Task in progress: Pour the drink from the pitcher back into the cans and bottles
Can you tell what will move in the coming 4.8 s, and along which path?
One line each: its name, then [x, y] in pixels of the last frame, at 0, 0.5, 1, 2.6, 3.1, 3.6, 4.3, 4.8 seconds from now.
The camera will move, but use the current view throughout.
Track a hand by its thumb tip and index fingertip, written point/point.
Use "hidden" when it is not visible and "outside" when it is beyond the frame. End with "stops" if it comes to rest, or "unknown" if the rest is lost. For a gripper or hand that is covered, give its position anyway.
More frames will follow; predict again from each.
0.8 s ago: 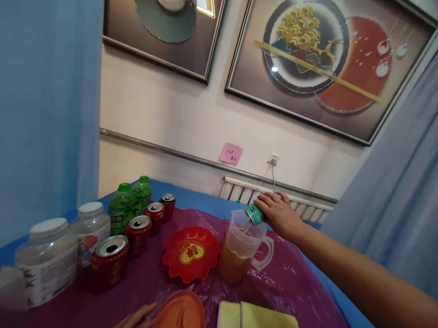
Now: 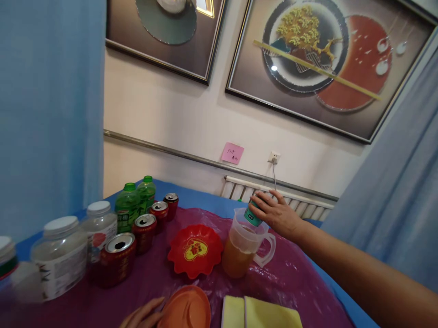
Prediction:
green drink can: [255, 213] [257, 209] [213, 307] [122, 262] stops
clear plastic pitcher: [244, 244] [244, 244] [244, 244] [245, 234] [246, 231] [262, 223] [266, 220] [265, 220]
purple plastic sheet: [212, 282] [212, 282] [212, 282] [212, 282] [212, 282] [217, 274] [214, 271] [220, 264]
right hand: [263, 211]/[249, 209] [265, 212]/[256, 201] outside/[217, 284] outside [317, 276]/[313, 270] [296, 243]/[299, 249] [301, 244]/[302, 248] [318, 243]/[321, 248]

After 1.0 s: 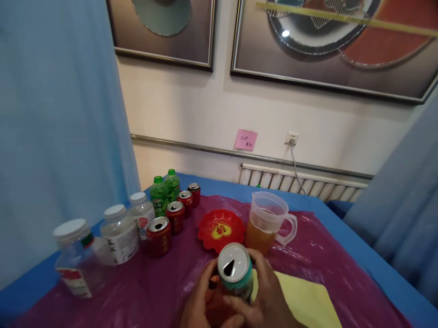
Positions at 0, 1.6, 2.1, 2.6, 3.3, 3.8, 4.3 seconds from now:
green drink can: [236, 272] [158, 238] stops
clear plastic pitcher: [266, 223] [264, 214] [265, 211] [281, 203] [286, 198] [285, 198] [288, 206]
purple plastic sheet: [202, 266] [202, 266] [202, 266] [216, 255] [215, 255] [218, 251] [226, 249]
left hand: [230, 313]/[219, 262] [302, 228]/[289, 217] [292, 207]/[285, 221] [297, 208]/[290, 226] [299, 203]/[291, 222] [297, 202]/[290, 221] [297, 210]/[291, 230]
right hand: [228, 298]/[238, 254] [339, 317]/[333, 305] [342, 251]/[337, 246] [318, 222]/[321, 227] [324, 222]/[325, 226] [343, 220]/[347, 225] outside

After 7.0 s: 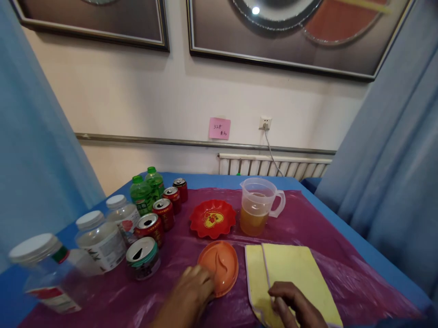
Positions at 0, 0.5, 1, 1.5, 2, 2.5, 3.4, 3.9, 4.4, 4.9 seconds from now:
orange pitcher lid: [218, 268] [251, 248] [281, 214] [255, 183] [256, 185] stops
left hand: [212, 293]/[216, 301] [240, 271]/[237, 277] [264, 236]/[265, 232] [223, 246]/[229, 247] [219, 245]/[224, 247] [220, 248]/[226, 251] [231, 312]/[237, 303] unknown

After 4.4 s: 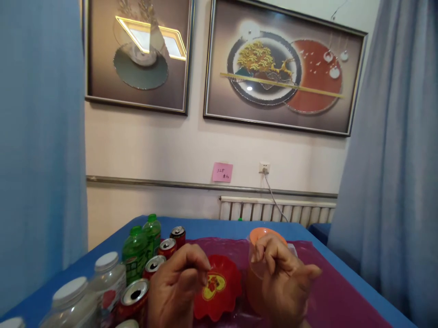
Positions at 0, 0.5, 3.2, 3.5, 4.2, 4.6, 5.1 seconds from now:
green drink can: [127, 324] [127, 324] outside outside [219, 269] [215, 273] [216, 278]
clear plastic pitcher: [260, 278] [260, 278] [260, 278] [260, 278] [271, 270] [270, 256] [258, 250]
orange pitcher lid: [267, 237] [267, 237] [267, 237] [267, 237] [272, 241] [268, 226] [255, 221]
left hand: [195, 273]/[207, 277] [182, 217]/[193, 246] outside outside/[144, 322] [225, 273]/[216, 255] [220, 280]/[212, 261] [221, 288]/[215, 266]
right hand: [315, 271]/[270, 275] [278, 229]/[258, 255] outside outside [296, 249]/[293, 257] [290, 230]/[296, 247] [278, 217]/[283, 234]

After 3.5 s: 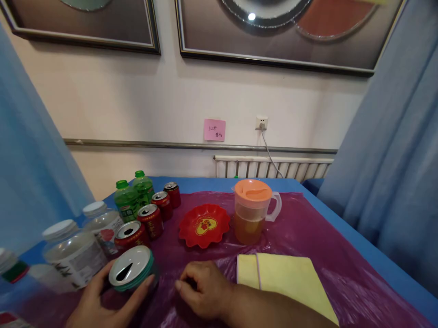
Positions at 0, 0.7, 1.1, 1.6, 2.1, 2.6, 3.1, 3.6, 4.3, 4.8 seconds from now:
green drink can: [133, 272] [197, 217] [195, 219] [197, 222] [194, 224] [189, 224] [194, 223] [193, 224] [196, 221] [200, 225]
clear plastic pitcher: [250, 214] [250, 216] [248, 205] [236, 200] [243, 211] [241, 209] [246, 207] [250, 207] [245, 206] [246, 215]
orange pitcher lid: [253, 190] [254, 194] [251, 181] [236, 176] [235, 189] [239, 188] [247, 185] [253, 187] [240, 187] [235, 196]
left hand: [148, 270]/[126, 256] [205, 220]/[197, 207] [201, 225]/[195, 211] [202, 231]/[197, 215] [204, 231]/[194, 215] [201, 226]/[189, 212] [200, 229]/[195, 212] [203, 228]/[194, 212] [203, 232]/[196, 214] [207, 239]/[202, 217]
right hand: [177, 288]/[180, 293] [274, 199]/[271, 206] [270, 183]/[275, 198] [257, 170]/[262, 186] [252, 179]/[261, 192] [255, 180]/[260, 192] [262, 180]/[264, 192] [267, 182]/[267, 193] [257, 178]/[265, 190] [251, 182]/[263, 195]

